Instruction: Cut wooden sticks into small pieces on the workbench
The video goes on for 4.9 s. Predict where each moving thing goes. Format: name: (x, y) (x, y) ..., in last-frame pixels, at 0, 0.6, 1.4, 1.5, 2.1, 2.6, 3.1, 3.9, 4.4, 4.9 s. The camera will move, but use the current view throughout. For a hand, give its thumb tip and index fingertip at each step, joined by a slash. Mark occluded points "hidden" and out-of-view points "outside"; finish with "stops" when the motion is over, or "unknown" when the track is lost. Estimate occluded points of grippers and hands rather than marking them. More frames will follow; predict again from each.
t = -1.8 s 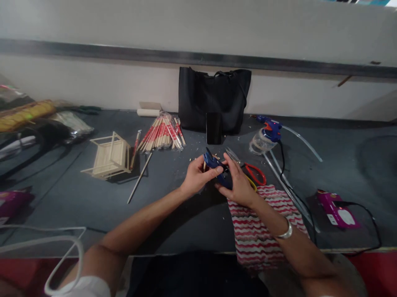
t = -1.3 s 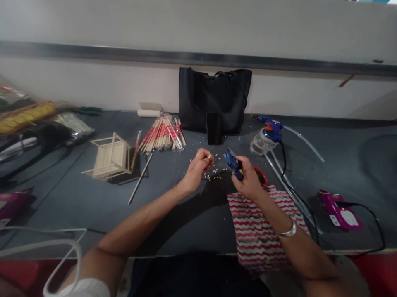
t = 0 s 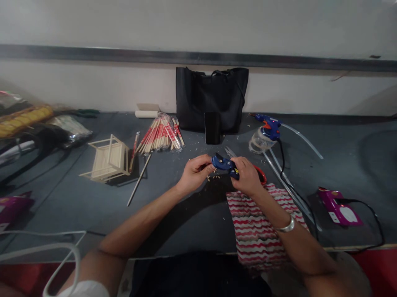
left hand: (220, 165)/(218, 169) (220, 165)/(220, 168) (221, 166)/(214, 173) (218, 167)/(216, 174) (218, 170)/(217, 176) (215, 164)/(209, 172) (217, 169)/(216, 171) (220, 170)/(216, 175) (220, 169)/(214, 176) (219, 166)/(219, 175)
right hand: (232, 174)/(226, 161) (230, 172)/(226, 163) (229, 175)/(229, 174) (229, 175)/(229, 173) (228, 175)/(228, 173) (231, 174)/(228, 167) (230, 174)/(226, 160) (233, 175)/(226, 162) (234, 173)/(228, 166) (234, 173)/(232, 171)

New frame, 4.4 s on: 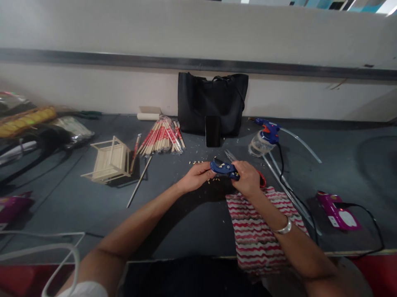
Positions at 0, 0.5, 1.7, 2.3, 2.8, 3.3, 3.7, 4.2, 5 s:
blue ratchet cutter: (225, 169) (226, 167) (227, 164) (228, 163) (253, 162) (242, 168) (239, 169) (232, 167) (226, 167)
short wooden stick: hidden (214, 170) (212, 164) (214, 164) (221, 177) (225, 190) (218, 180) (218, 164) (212, 168)
left hand: (220, 171)/(214, 178) (219, 168)/(219, 177) (216, 163)/(217, 172) (217, 165)/(220, 170) (227, 184)/(227, 184) (223, 196)/(222, 196) (218, 187)/(215, 186) (219, 164)/(220, 170) (220, 170)/(223, 169)
right hand: (233, 175)/(228, 168) (234, 176)/(231, 173) (234, 172)/(233, 172) (231, 170)/(232, 170) (231, 169)/(235, 164) (223, 185)/(221, 175) (226, 188)/(217, 173) (233, 175)/(230, 162) (234, 177)/(230, 166)

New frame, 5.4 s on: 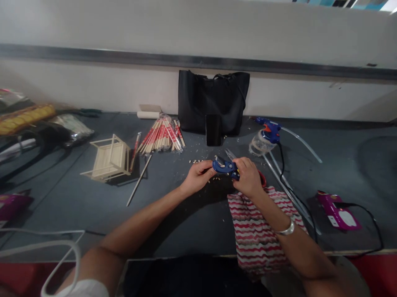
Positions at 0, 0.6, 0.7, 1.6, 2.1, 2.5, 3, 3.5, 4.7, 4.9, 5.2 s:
blue ratchet cutter: (226, 167) (227, 167) (227, 167) (229, 164) (253, 163) (250, 162) (241, 162) (229, 169) (226, 171) stops
short wooden stick: hidden hidden hidden (215, 163) (228, 184) (229, 189) (217, 163) (217, 168) hidden hidden hidden
left hand: (219, 170)/(222, 170) (221, 168)/(218, 177) (221, 168)/(216, 179) (217, 164)/(221, 170) (229, 189)/(227, 188) (224, 190)/(223, 186) (217, 164)/(221, 168) (220, 171)/(222, 174) (218, 174)/(218, 177) stops
right hand: (234, 177)/(229, 166) (234, 175)/(232, 170) (234, 176)/(232, 171) (231, 171)/(233, 171) (231, 169)/(232, 166) (226, 173)/(226, 166) (228, 170)/(229, 162) (233, 176)/(228, 159) stops

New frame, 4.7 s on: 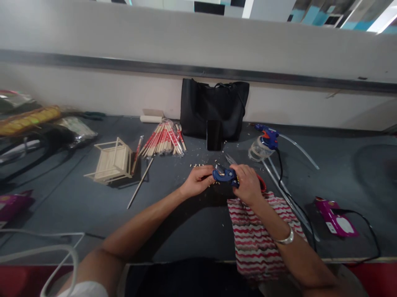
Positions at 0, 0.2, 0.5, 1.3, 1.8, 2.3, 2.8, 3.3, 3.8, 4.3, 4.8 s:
left hand: (219, 178)/(218, 181) (219, 178)/(218, 181) (219, 177)/(216, 183) (220, 173)/(213, 183) (218, 173)/(218, 181) (217, 175)/(216, 182) (217, 174)/(215, 180) (219, 174)/(217, 181) (219, 173)/(215, 179) (215, 170)/(216, 174) (218, 176)/(218, 174)
right hand: (233, 182)/(227, 168) (233, 181)/(227, 168) (235, 182)/(226, 169) (235, 180)/(231, 176) (231, 180)/(229, 177) (229, 181)/(228, 177) (229, 177)/(228, 171) (233, 180)/(230, 175) (233, 178)/(231, 175) (233, 177)/(232, 170) (231, 179)/(229, 164)

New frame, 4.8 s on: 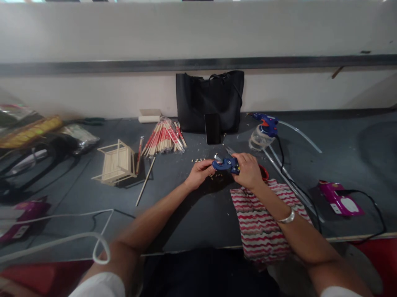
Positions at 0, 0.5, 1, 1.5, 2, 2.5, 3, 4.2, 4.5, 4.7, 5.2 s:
left hand: (219, 168)/(219, 166) (220, 168)/(218, 170) (221, 167)/(216, 173) (222, 166)/(216, 174) (219, 163)/(217, 174) (221, 165)/(222, 163) (221, 165)/(220, 159) (218, 161)/(219, 167) (219, 162)/(215, 170) (217, 161)/(215, 167) (219, 166)/(218, 168)
right hand: (233, 171)/(230, 157) (234, 171)/(229, 157) (235, 170)/(231, 161) (237, 170)/(234, 165) (238, 169)/(236, 165) (233, 171)/(230, 165) (230, 170)/(228, 166) (235, 167)/(234, 165) (235, 167)/(234, 164) (236, 167)/(234, 161) (235, 169)/(232, 160)

